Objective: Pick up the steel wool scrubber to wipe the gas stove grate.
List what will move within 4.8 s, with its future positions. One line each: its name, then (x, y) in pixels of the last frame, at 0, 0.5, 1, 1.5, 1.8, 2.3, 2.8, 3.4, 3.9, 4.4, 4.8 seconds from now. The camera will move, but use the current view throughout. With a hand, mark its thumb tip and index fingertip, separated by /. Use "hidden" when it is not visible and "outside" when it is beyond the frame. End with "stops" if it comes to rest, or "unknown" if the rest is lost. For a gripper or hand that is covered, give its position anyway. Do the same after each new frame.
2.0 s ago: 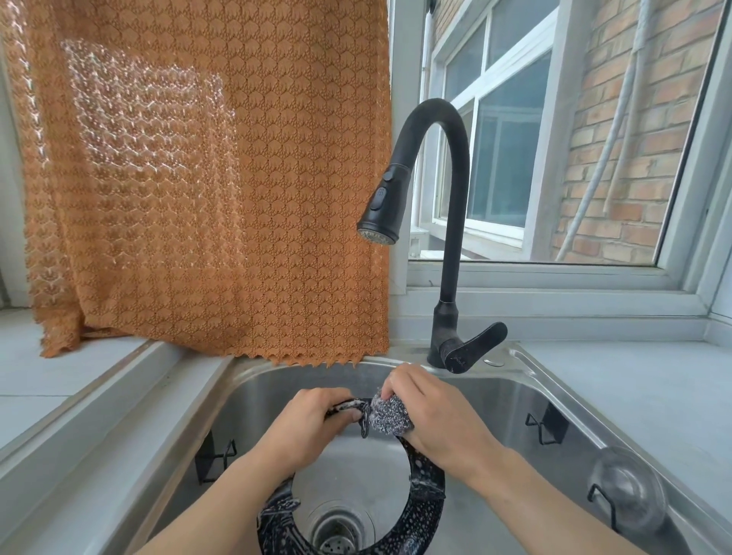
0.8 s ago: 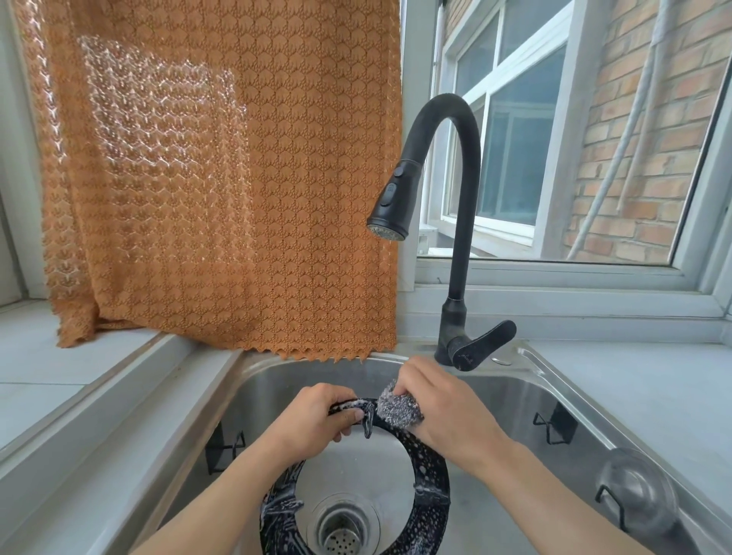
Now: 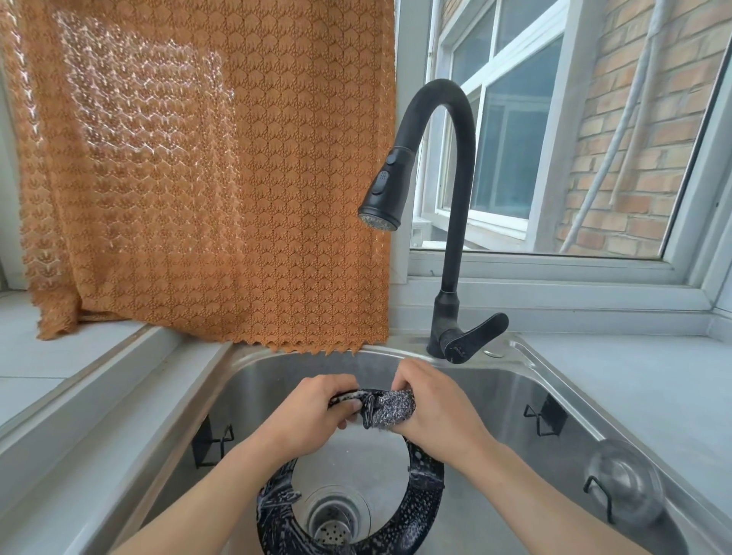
steel wool scrubber: (395, 407) (423, 444) (429, 451) (428, 461) (439, 456) (447, 432) (408, 389) (433, 413) (439, 424) (405, 390) (425, 407)
black ring-shaped gas stove grate: (424, 483) (410, 488) (411, 491) (413, 491) (414, 486) (417, 473) (424, 469) stops
right hand: (376, 418)/(399, 396) (400, 455)/(433, 421) (404, 453)/(446, 423) (399, 449)/(443, 425) (414, 448)/(453, 417) (428, 441)/(454, 418) (402, 395)/(389, 364) (426, 422)/(422, 399) (430, 435)/(427, 408) (394, 405)/(389, 372) (408, 421)/(430, 391)

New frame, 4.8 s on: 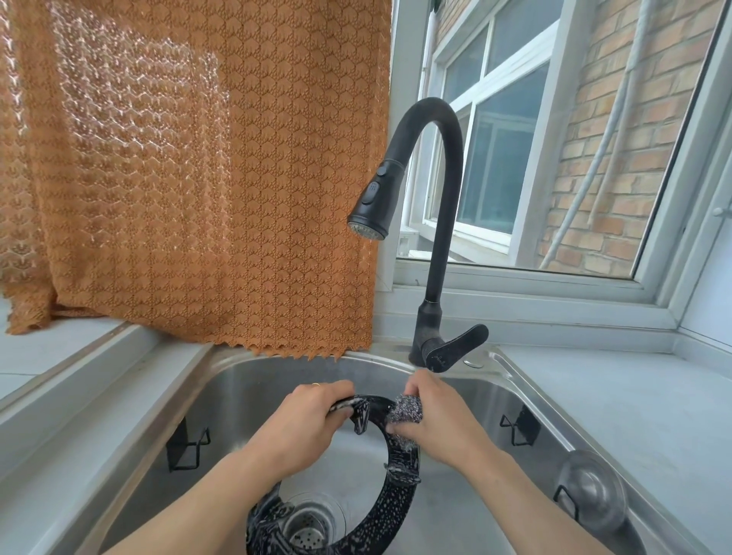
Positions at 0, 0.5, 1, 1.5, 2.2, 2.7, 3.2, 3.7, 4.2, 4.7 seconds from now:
steel wool scrubber: (405, 414) (387, 421) (385, 422) (402, 464) (380, 412) (406, 405) (432, 423) (444, 415) (426, 446) (401, 411)
black ring-shaped gas stove grate: (401, 481) (388, 483) (389, 486) (384, 500) (392, 486) (420, 486) (421, 481) (416, 465) (410, 492) (414, 486)
left hand: (349, 406)/(342, 415) (342, 400)/(340, 407) (348, 402)/(349, 409) (357, 405)/(353, 412) (358, 407)/(350, 410) (342, 488)/(324, 421) (315, 474)/(328, 455) (302, 425)/(309, 444) (311, 426)/(319, 436) (323, 423)/(330, 435)
right hand: (387, 428)/(410, 399) (369, 434)/(403, 404) (364, 426)/(397, 404) (375, 457)/(414, 439) (369, 413)/(377, 368) (397, 400)/(402, 385) (429, 402)/(433, 395) (430, 417)/(445, 393) (414, 460)/(418, 423) (395, 419)/(386, 392)

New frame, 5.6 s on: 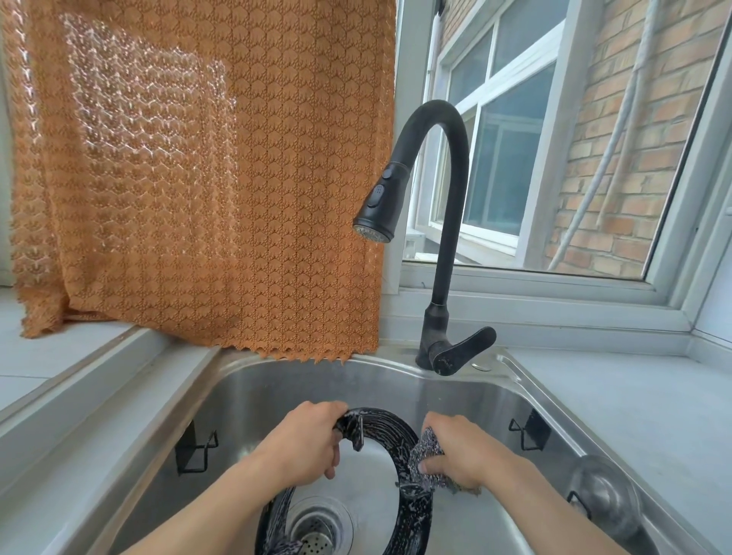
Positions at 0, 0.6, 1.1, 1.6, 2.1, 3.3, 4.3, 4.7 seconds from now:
steel wool scrubber: (427, 459) (367, 414) (387, 400) (413, 419) (435, 418) (426, 419) (405, 390) (400, 383)
black ring-shaped gas stove grate: (414, 501) (428, 510) (451, 506) (446, 486) (439, 472) (434, 476) (427, 477) (413, 476)
left hand: (327, 427)/(335, 439) (333, 403)/(337, 421) (347, 392)/(346, 412) (350, 396)/(348, 417) (343, 401)/(341, 419) (343, 399)/(341, 418) (345, 405)/(342, 428) (355, 414)/(345, 432)
right hand: (419, 463)/(426, 433) (369, 445)/(375, 410) (390, 434)/(396, 399) (412, 416)/(429, 403) (430, 419)/(448, 394) (409, 412)/(437, 390) (379, 399)/(402, 379) (376, 392)/(384, 360)

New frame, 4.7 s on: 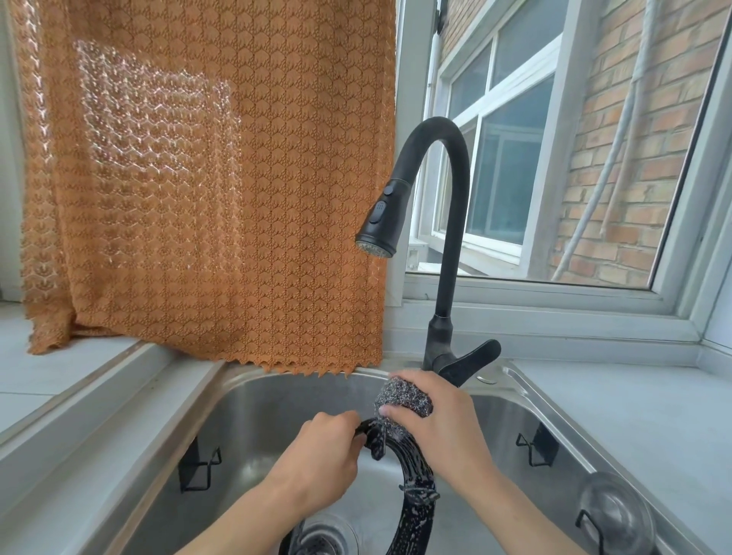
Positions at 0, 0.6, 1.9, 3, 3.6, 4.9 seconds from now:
steel wool scrubber: (404, 398) (384, 415) (433, 421) (437, 428) (430, 468) (379, 447)
black ring-shaped gas stove grate: (419, 494) (418, 504) (445, 497) (431, 498) (422, 516) (420, 530)
left hand: (359, 429)/(349, 448) (355, 449)/(352, 454) (324, 467)/(336, 471) (334, 457)/(350, 475) (337, 458)/(353, 474) (354, 482)/(355, 484)
right hand: (380, 408)/(388, 374) (365, 430)/(357, 388) (419, 435)/(417, 412) (422, 435)/(440, 411) (412, 456)/(431, 462) (363, 469)/(366, 444)

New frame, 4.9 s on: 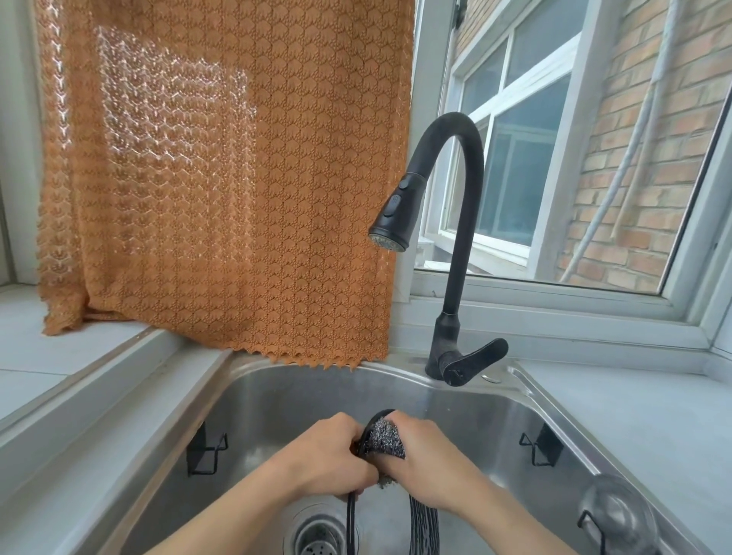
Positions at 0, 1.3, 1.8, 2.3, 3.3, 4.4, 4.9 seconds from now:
steel wool scrubber: (384, 439) (408, 426) (440, 404) (435, 435) (435, 406) (436, 384) (419, 410)
black ring-shaped gas stove grate: (423, 522) (441, 507) (394, 517) (396, 445) (365, 469) (334, 474) (351, 484)
left hand: (359, 473)/(359, 475) (360, 453)/(382, 436) (402, 456)/(391, 453) (451, 536)/(440, 508) (370, 451)/(401, 439) (347, 408)/(372, 426) (367, 414)/(386, 433)
right hand: (367, 460)/(371, 436) (401, 430)/(395, 407) (440, 412)/(453, 405) (415, 414)/(432, 414) (424, 395)/(439, 387) (423, 386)/(447, 360) (405, 407)/(415, 406)

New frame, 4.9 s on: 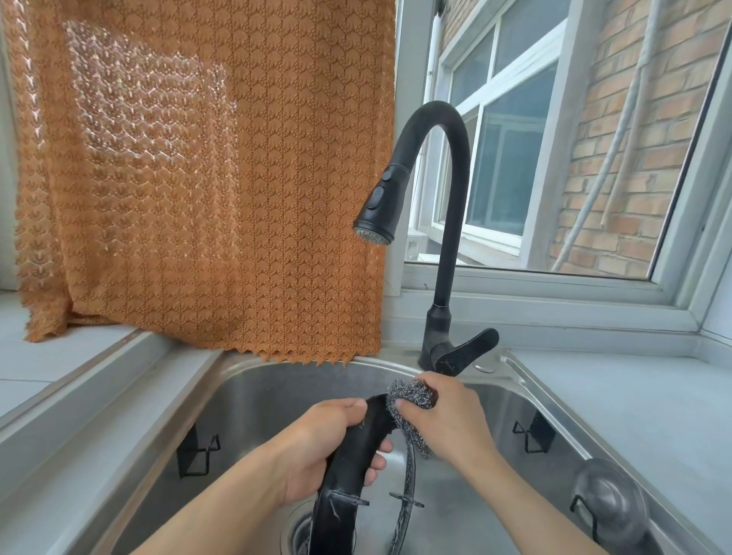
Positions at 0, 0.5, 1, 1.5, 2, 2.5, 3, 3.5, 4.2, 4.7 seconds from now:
steel wool scrubber: (411, 403) (348, 459) (359, 446) (396, 414) (353, 493) (399, 419) (361, 469) (362, 462) (401, 412) (346, 459)
black ring-shaped gas stove grate: (344, 478) (332, 510) (342, 506) (343, 491) (329, 532) (334, 489) (322, 502) (332, 502) (338, 486) (325, 512)
left hand: (359, 409)/(378, 427) (347, 377)/(376, 427) (345, 359)/(381, 439) (356, 365)/(389, 437) (347, 362)/(386, 443) (350, 360)/(382, 432) (345, 361)/(381, 452) (347, 359)/(377, 450) (356, 359)/(398, 442) (331, 345)/(378, 436)
right hand: (397, 400)/(407, 399) (345, 467)/(324, 454) (361, 451)/(340, 438) (388, 420)/(380, 406) (346, 497)/(320, 493) (391, 422)/(396, 416) (365, 482)/(333, 471) (358, 469)/(335, 457) (400, 423)/(386, 401) (361, 476)/(337, 441)

